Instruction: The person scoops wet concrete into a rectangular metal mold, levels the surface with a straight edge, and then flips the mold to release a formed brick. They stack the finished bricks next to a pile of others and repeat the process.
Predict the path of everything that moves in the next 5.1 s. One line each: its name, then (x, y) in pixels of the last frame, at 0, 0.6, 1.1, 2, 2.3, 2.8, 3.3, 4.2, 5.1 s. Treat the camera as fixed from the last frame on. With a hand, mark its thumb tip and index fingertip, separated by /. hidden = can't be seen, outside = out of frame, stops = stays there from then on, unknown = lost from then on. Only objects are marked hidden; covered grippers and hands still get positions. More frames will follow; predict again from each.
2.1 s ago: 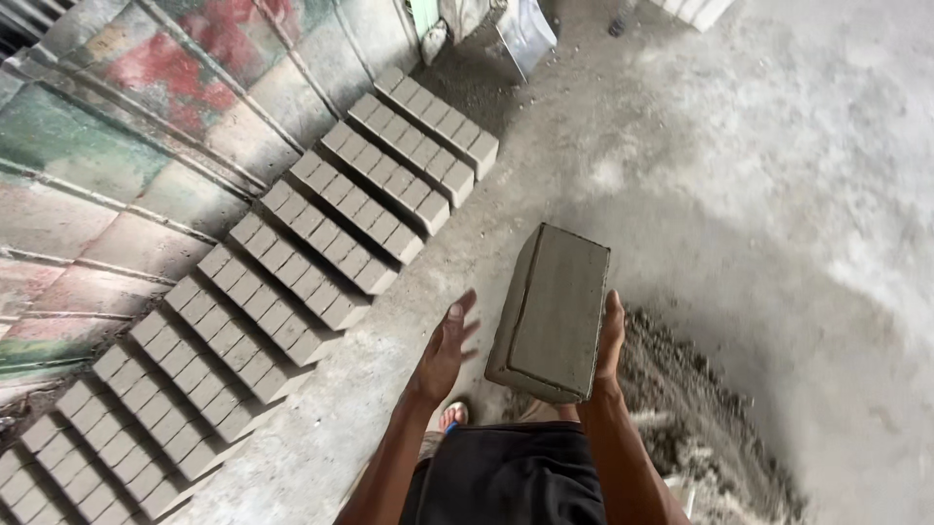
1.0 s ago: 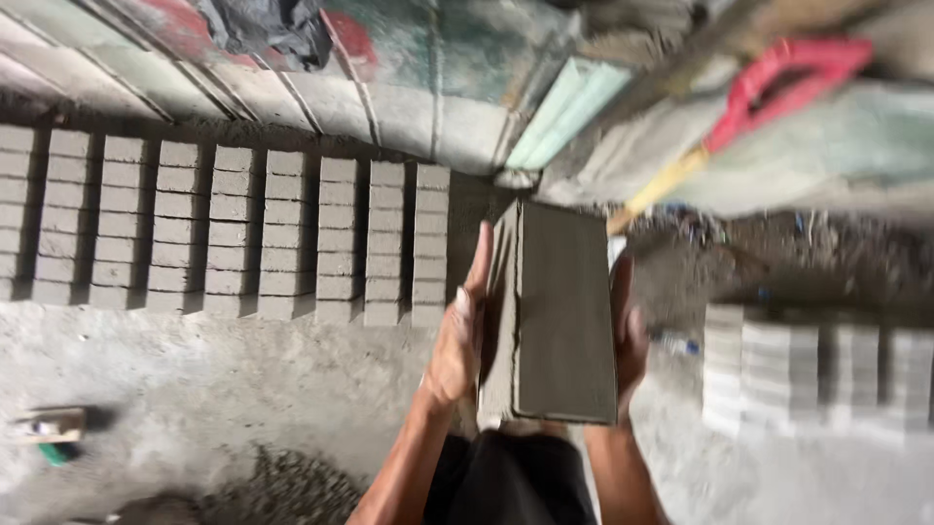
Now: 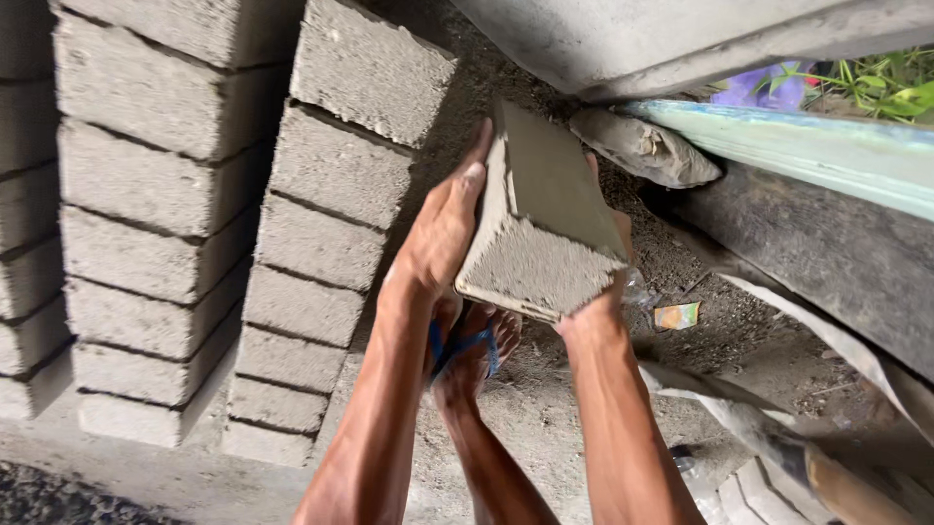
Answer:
gray concrete brick: (543, 216) (528, 169) (537, 171) (541, 167) (541, 167) (541, 167) (541, 167) hidden hidden
dark rectangular base plate: (504, 302) (502, 243) (514, 238) (515, 243) outside hidden hidden outside outside
left hand: (479, 168)/(497, 126) (463, 116)/(468, 78) (473, 113)/(474, 81) (451, 175)/(467, 163) outside/(414, 437) unknown
right hand: (563, 288)/(575, 230) (543, 261)/(547, 231) (548, 270)/(547, 249) (514, 248)/(512, 235) (569, 524)/(536, 475) unknown

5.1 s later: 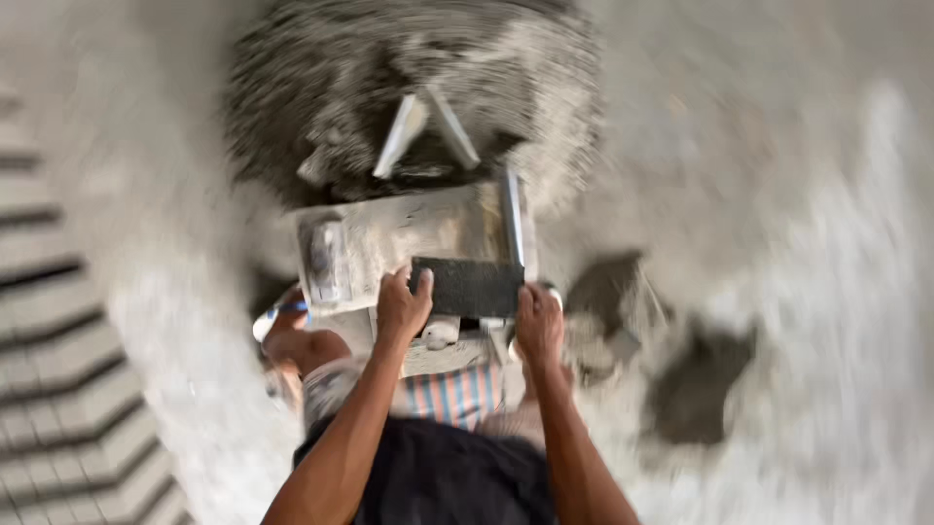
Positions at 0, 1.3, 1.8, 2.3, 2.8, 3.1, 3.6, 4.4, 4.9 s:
dark rectangular base plate: (467, 287) (436, 240) (437, 235) (437, 235) (437, 235) (437, 235) hidden hidden hidden
rectangular metal mold with handles: (445, 335) (445, 335) (445, 335) (445, 335) (441, 291) (422, 318) (425, 253) (438, 232) (438, 232)
flat metal scoop: (401, 136) (401, 136) (401, 136) (401, 136) (401, 136) (401, 136) (401, 136) (381, 59) (399, 63)
flat metal scoop: (452, 128) (452, 128) (452, 128) (452, 128) (452, 128) (452, 128) (452, 128) (480, 31) (430, 52)
left hand: (428, 277)/(411, 278) (421, 252)/(392, 240) (420, 286)/(414, 291) (400, 320)/(392, 311) (398, 313)/(404, 328) (378, 317)/(386, 335) (357, 236)/(365, 247) (365, 66)/(362, 66) (388, 84)/(383, 92)
right hand: (521, 297)/(519, 297) (461, 245)/(473, 228) (484, 269)/(496, 283) (518, 311)/(508, 290) (508, 308)/(512, 312) (524, 287)/(515, 298) (510, 210)/(500, 213) (508, 39)/(508, 53) (448, 69)/(451, 70)

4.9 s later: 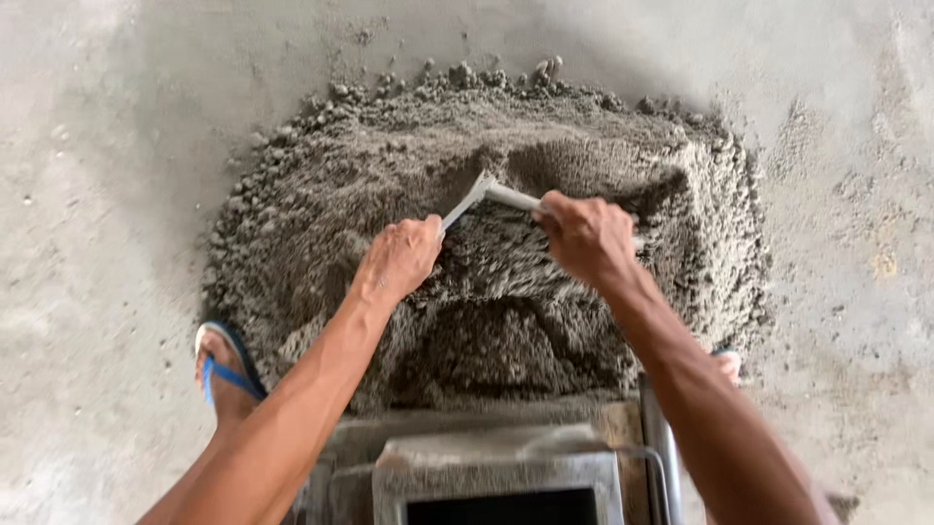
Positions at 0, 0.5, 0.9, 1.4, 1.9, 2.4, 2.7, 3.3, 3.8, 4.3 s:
flat metal scoop: (460, 207) (400, 322) (417, 299) (406, 322) (427, 425) (499, 502) (480, 431) (409, 288) (354, 346) (401, 481)
flat metal scoop: (522, 201) (573, 278) (547, 276) (615, 293) (606, 434) outside outside (491, 381) (473, 408) outside
left hand: (438, 242)/(429, 252) (379, 366)/(373, 353) (420, 350)/(416, 335) (400, 424)/(397, 400) outside/(404, 512) outside (419, 511)/(441, 476) (391, 348)/(382, 320) (330, 402)/(326, 368) outside
right hand: (547, 227)/(550, 228) (582, 304)/(578, 328) (546, 305)/(536, 328) (618, 361)/(596, 353) outside outside outside (507, 388)/(505, 384) (467, 417)/(468, 396) outside

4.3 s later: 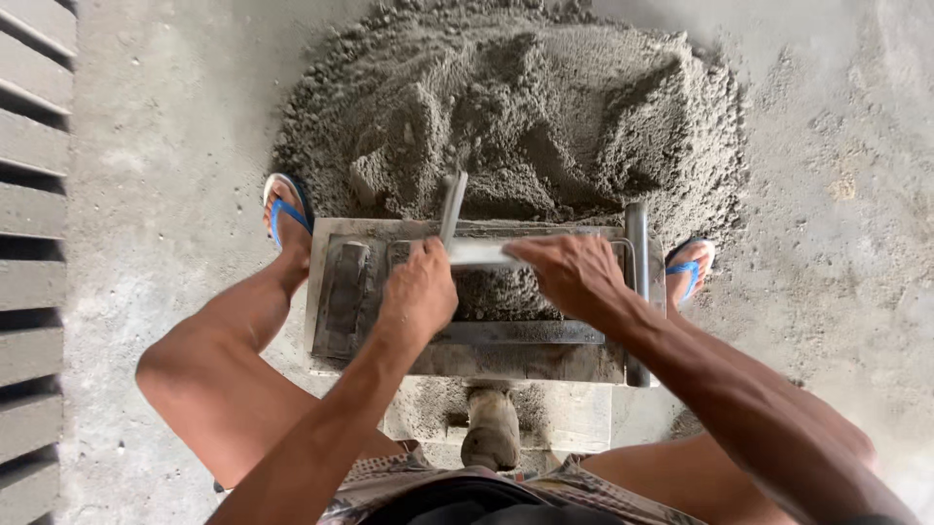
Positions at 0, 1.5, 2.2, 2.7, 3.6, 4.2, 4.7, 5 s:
flat metal scoop: (452, 211) (391, 215) (499, 155) stops
flat metal scoop: (493, 254) (649, 238) (586, 150) stops
wooden tamping block: hidden hidden hidden hidden (238, 471) (292, 275) (534, 281) (531, 285)
left hand: (444, 284)/(434, 259) (381, 233)/(377, 221) (402, 237)/(399, 247) (367, 240)/(357, 235) (255, 457)/(230, 456) (319, 282)/(296, 225) (586, 322)/(566, 275) (589, 325)/(567, 275)
right hand: (539, 255)/(507, 252) (642, 262)/(642, 285) (661, 248)/(656, 255) (668, 267)/(648, 265) (237, 409)/(260, 405) (441, 238)/(469, 283) (623, 282)/(651, 285) (635, 286)/(652, 284)

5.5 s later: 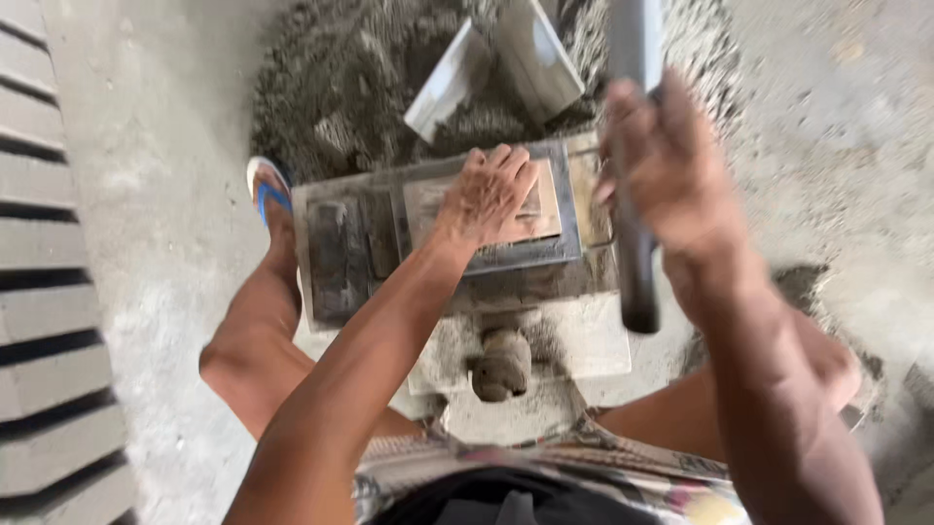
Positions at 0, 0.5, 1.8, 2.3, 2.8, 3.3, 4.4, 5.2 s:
wooden tamping block: (483, 206) (483, 211) (479, 212) (474, 217) (478, 215) (477, 212) (233, 227) (312, 380)
steel pipe: (635, 160) (501, 204) (511, 171) (517, 194) (508, 278) (564, 259) (490, 250) (534, 198)
left hand: (542, 234)/(518, 180) (444, 273)/(432, 191) (442, 267)/(423, 193) (448, 269)/(426, 191) (445, 266)/(424, 189) (452, 257)/(429, 177) (199, 282)/(152, 253) (207, 332)/(178, 324)
right hand: (614, 142)/(625, 103) (492, 201)/(500, 174) (500, 184)/(500, 183) (508, 232)/(510, 227) (489, 240)/(490, 285) (560, 215)/(541, 261) (200, 275)/(189, 222) (134, 368)/(116, 345)

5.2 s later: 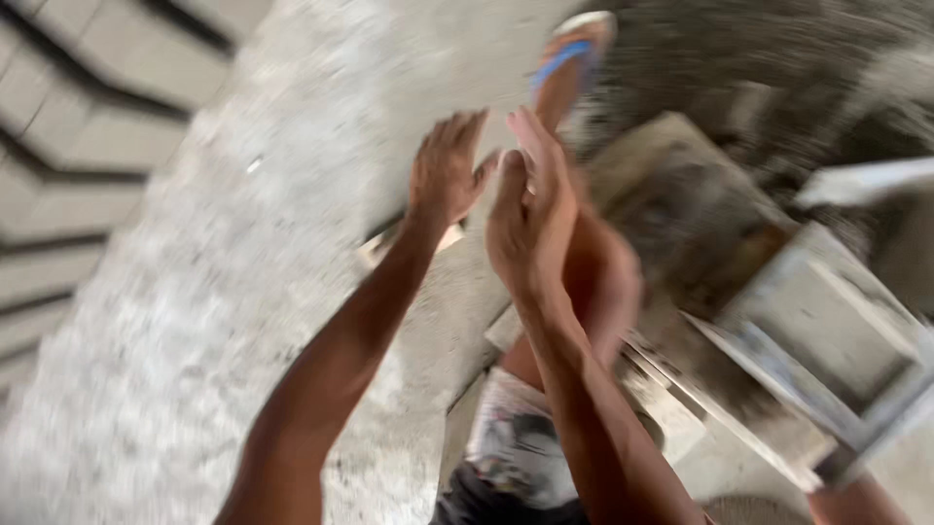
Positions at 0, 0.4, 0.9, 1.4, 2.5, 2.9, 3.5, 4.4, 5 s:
steel pipe: outside outside outside (896, 402) stops
wide metal scraper: hidden hidden hidden hidden outside outside (892, 432) (882, 368) outside
left hand: (504, 157)/(486, 117) (896, 343)/(923, 297) (889, 436)/outside outside outside outside (861, 337)/(884, 306) (829, 298)/(849, 263) (842, 323)/(861, 285)
right hand: (521, 163)/(526, 118) (933, 427)/outside outside outside outside outside (861, 459)/(867, 461) (866, 389)/outside outside

